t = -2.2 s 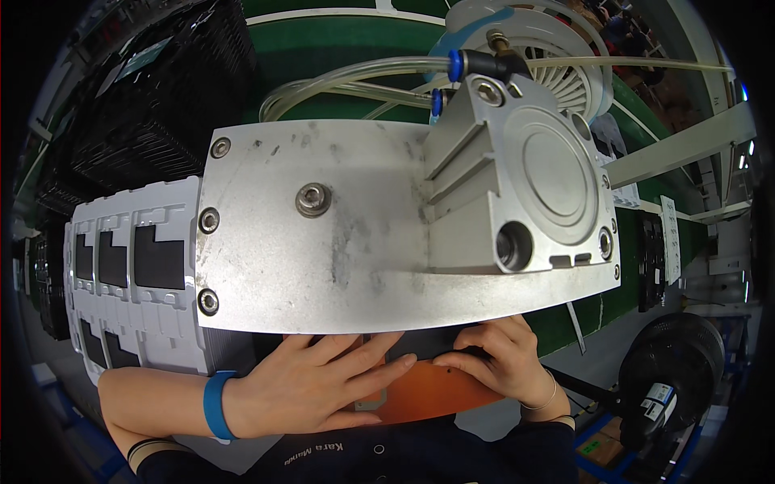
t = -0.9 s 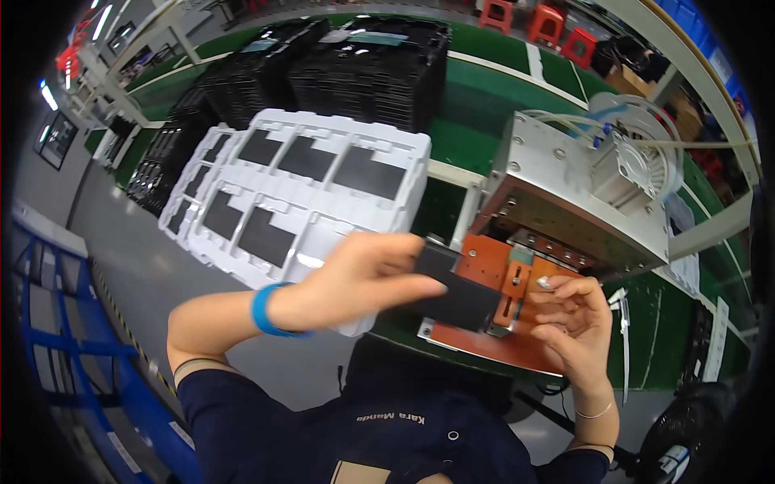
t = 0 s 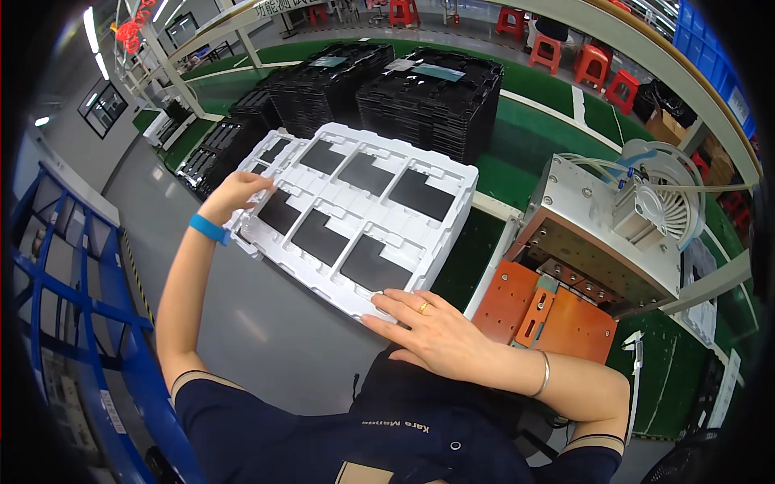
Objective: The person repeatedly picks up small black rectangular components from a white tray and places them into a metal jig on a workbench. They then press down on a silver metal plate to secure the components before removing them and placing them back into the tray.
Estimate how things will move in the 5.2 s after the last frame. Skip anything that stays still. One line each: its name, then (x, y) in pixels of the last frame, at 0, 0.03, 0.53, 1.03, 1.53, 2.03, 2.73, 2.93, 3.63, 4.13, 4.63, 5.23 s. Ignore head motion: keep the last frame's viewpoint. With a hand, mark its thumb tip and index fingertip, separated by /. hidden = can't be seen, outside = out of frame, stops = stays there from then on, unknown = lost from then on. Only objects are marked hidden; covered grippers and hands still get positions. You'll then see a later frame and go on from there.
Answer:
white plastic tray: (354, 215) (354, 215) (353, 210) (349, 208) (290, 185) (238, 176) (272, 180) (259, 173) stops
black L-shaped component: (374, 266) (374, 266) (374, 266) (374, 266) (338, 231) (274, 149) (311, 152) (300, 156) hidden hidden hidden hidden
black L-shaped component: hidden hidden hidden hidden (416, 198) (416, 198) (416, 198) (416, 198) (418, 193) (567, 341) (546, 343) (544, 344)
black L-shaped component: hidden hidden hidden hidden hidden (310, 163) (310, 163) (310, 163) (338, 164) (369, 207) (369, 200) (369, 200)
left hand: (276, 181)/(272, 197) (279, 180)/(275, 196) (295, 163)/(281, 175) (287, 141)/(290, 159) (214, 161)/(226, 158) (203, 205)/(213, 202) (236, 219)/(233, 224) (219, 196)/(204, 194) (362, 140)/(348, 145) (401, 183)/(376, 185) (493, 386)/(534, 351) (488, 389)/(532, 353)
right hand: (393, 356)/(366, 317) (393, 356)/(366, 316) (398, 352)/(371, 315) (394, 349)/(375, 322) (409, 326)/(397, 311) (410, 317)/(398, 306) (428, 271)/(418, 255) (439, 220)/(446, 199) (432, 211)/(435, 194) (570, 350)/(581, 333) (556, 338)/(556, 316) (555, 340)/(556, 313)

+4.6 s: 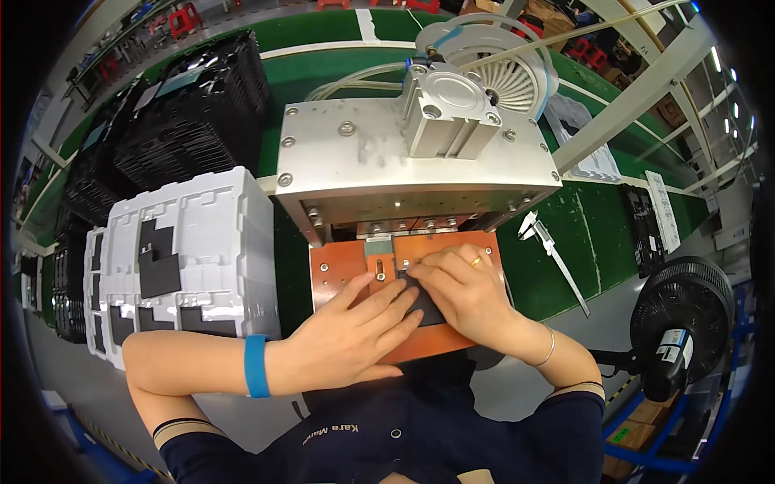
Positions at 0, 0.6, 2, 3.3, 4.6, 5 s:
black L-shaped component: (423, 300) (422, 303) (430, 293) (175, 234) (125, 243) (125, 243)
black L-shaped component: (159, 275) (159, 275) (159, 275) (159, 275) (432, 293) (423, 295)
left hand: (396, 371)/(414, 316) (393, 375)/(414, 317) (396, 375)/(411, 305) (151, 235)/(153, 211) (255, 304)/(255, 275) (391, 381)/(416, 321)
right hand: (432, 286)/(416, 266) (433, 287)/(414, 264) (441, 310)/(443, 278) (306, 343)/(289, 272) (448, 299)/(443, 275) (431, 287)/(414, 265)

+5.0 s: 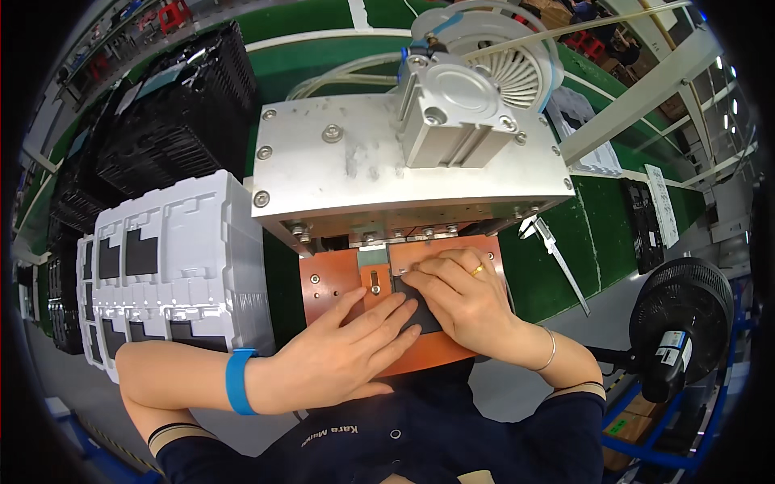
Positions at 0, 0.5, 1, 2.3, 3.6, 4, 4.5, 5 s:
black L-shaped component: (420, 305) (417, 306) (425, 300) (427, 290) (475, 295) (434, 314) (393, 342) (248, 293)
left hand: (389, 391)/(413, 331) (387, 390)/(411, 332) (392, 399)/(413, 327) (396, 389)/(416, 318) (461, 291)/(457, 291) (425, 301)/(424, 300) (380, 335)/(389, 324) (209, 299)/(216, 294)
right hand: (429, 293)/(410, 271) (429, 293)/(404, 273) (444, 331)/(443, 299) (440, 314)/(446, 286) (499, 255)/(492, 234) (478, 272)/(477, 255) (460, 257)/(469, 234) (487, 255)/(490, 256)

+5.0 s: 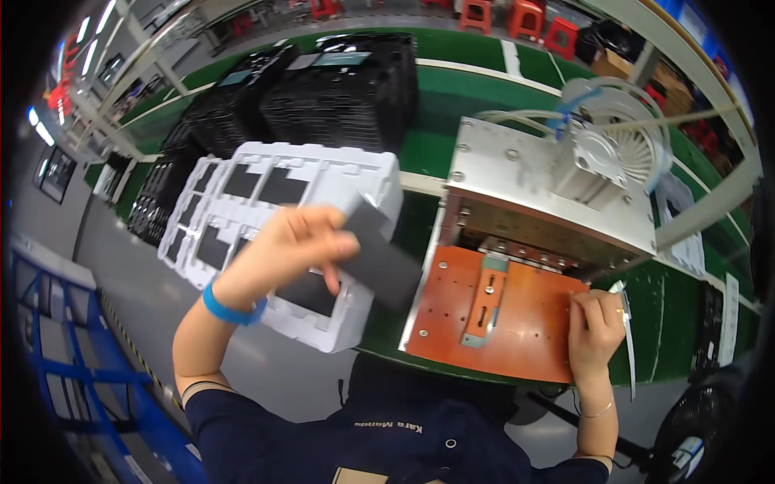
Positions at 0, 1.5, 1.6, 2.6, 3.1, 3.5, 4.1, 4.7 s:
black L-shaped component: (379, 257) hidden (325, 202) stops
black L-shaped component: (282, 188) (268, 161) (280, 156) (505, 331) (504, 333) (512, 337) (519, 304) (520, 304)
black L-shaped component: (242, 249) (242, 249) (267, 265) (337, 232) stops
left hand: (349, 245)/(353, 246) (277, 242)/(260, 248) (288, 233)/(269, 240) (453, 403)/(497, 356) (452, 402)/(496, 357) (452, 408)/(495, 351) (470, 378)/(501, 320) (470, 374)/(500, 321)
right hand: (575, 297)/(577, 297) (282, 173)/(278, 155) (295, 170)/(289, 147) (517, 324)/(512, 300) (515, 322)/(507, 296) (512, 367)/(525, 333) (519, 332)/(531, 305) (519, 331)/(530, 308)

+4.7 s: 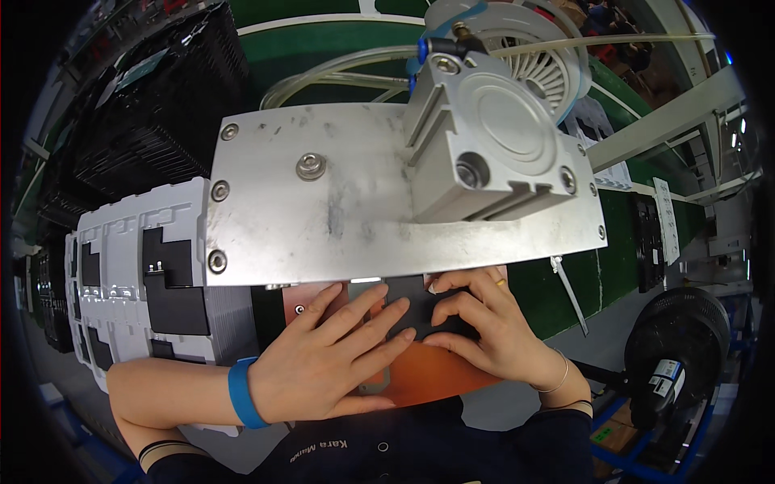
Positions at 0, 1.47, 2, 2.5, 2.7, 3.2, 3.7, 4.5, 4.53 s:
black L-shaped component: (424, 309) (119, 267) stops
black L-shaped component: (177, 307) (386, 350) (417, 340) (415, 343) (415, 341) (420, 340) (424, 307) (426, 321) (426, 321)
left hand: (391, 406)/(405, 338) (136, 318)/(120, 269) (377, 422)/(406, 365) (377, 424)/(403, 365) (377, 424)/(403, 365) (377, 427)/(402, 368) (386, 416)/(406, 338) (386, 414)/(402, 346) (386, 414)/(402, 346)
right hand: (432, 340)/(438, 316) (414, 376)/(400, 348) (425, 326)/(409, 305) (424, 320)/(400, 302) (422, 323)/(397, 309) (432, 330)/(422, 301) (437, 340)/(442, 310) (435, 346)/(453, 324) (436, 346)/(453, 324)

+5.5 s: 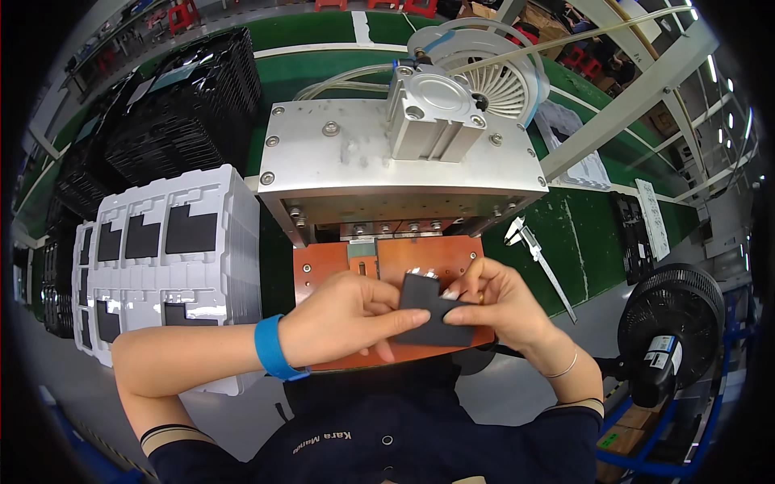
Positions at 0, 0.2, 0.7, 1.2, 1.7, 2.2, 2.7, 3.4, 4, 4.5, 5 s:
black L-shaped component: (434, 315) (390, 343) (167, 360) (131, 322) (139, 335) (139, 335) (139, 335) (142, 336) (144, 334) (240, 306) (313, 334)
black L-shaped component: (188, 317) (188, 317) (188, 317) (188, 317) (188, 317) (190, 327) (206, 294) (447, 287) stops
black L-shaped component: (108, 322) (108, 322) (108, 322) (108, 322) (108, 322) (123, 326) (131, 298) (171, 268) stops
left hand: (417, 318)/(403, 327) (373, 344)/(350, 360) (132, 373)/(138, 363) (111, 337)/(117, 325) (125, 327)/(120, 328) (123, 294)/(119, 297) (134, 250)/(130, 258) (149, 334)/(142, 322) (154, 303)/(137, 307) (185, 257)/(167, 210) (299, 313)/(302, 309)
right hand: (450, 317)/(469, 294) (447, 304)/(454, 289) (446, 300)/(450, 288) (454, 296)/(458, 287) (325, 345)/(307, 329) (219, 344)/(205, 325) (226, 301)/(239, 279) (461, 286)/(466, 270) (312, 374)/(291, 354) (260, 312)/(259, 304) (333, 304)/(322, 276)

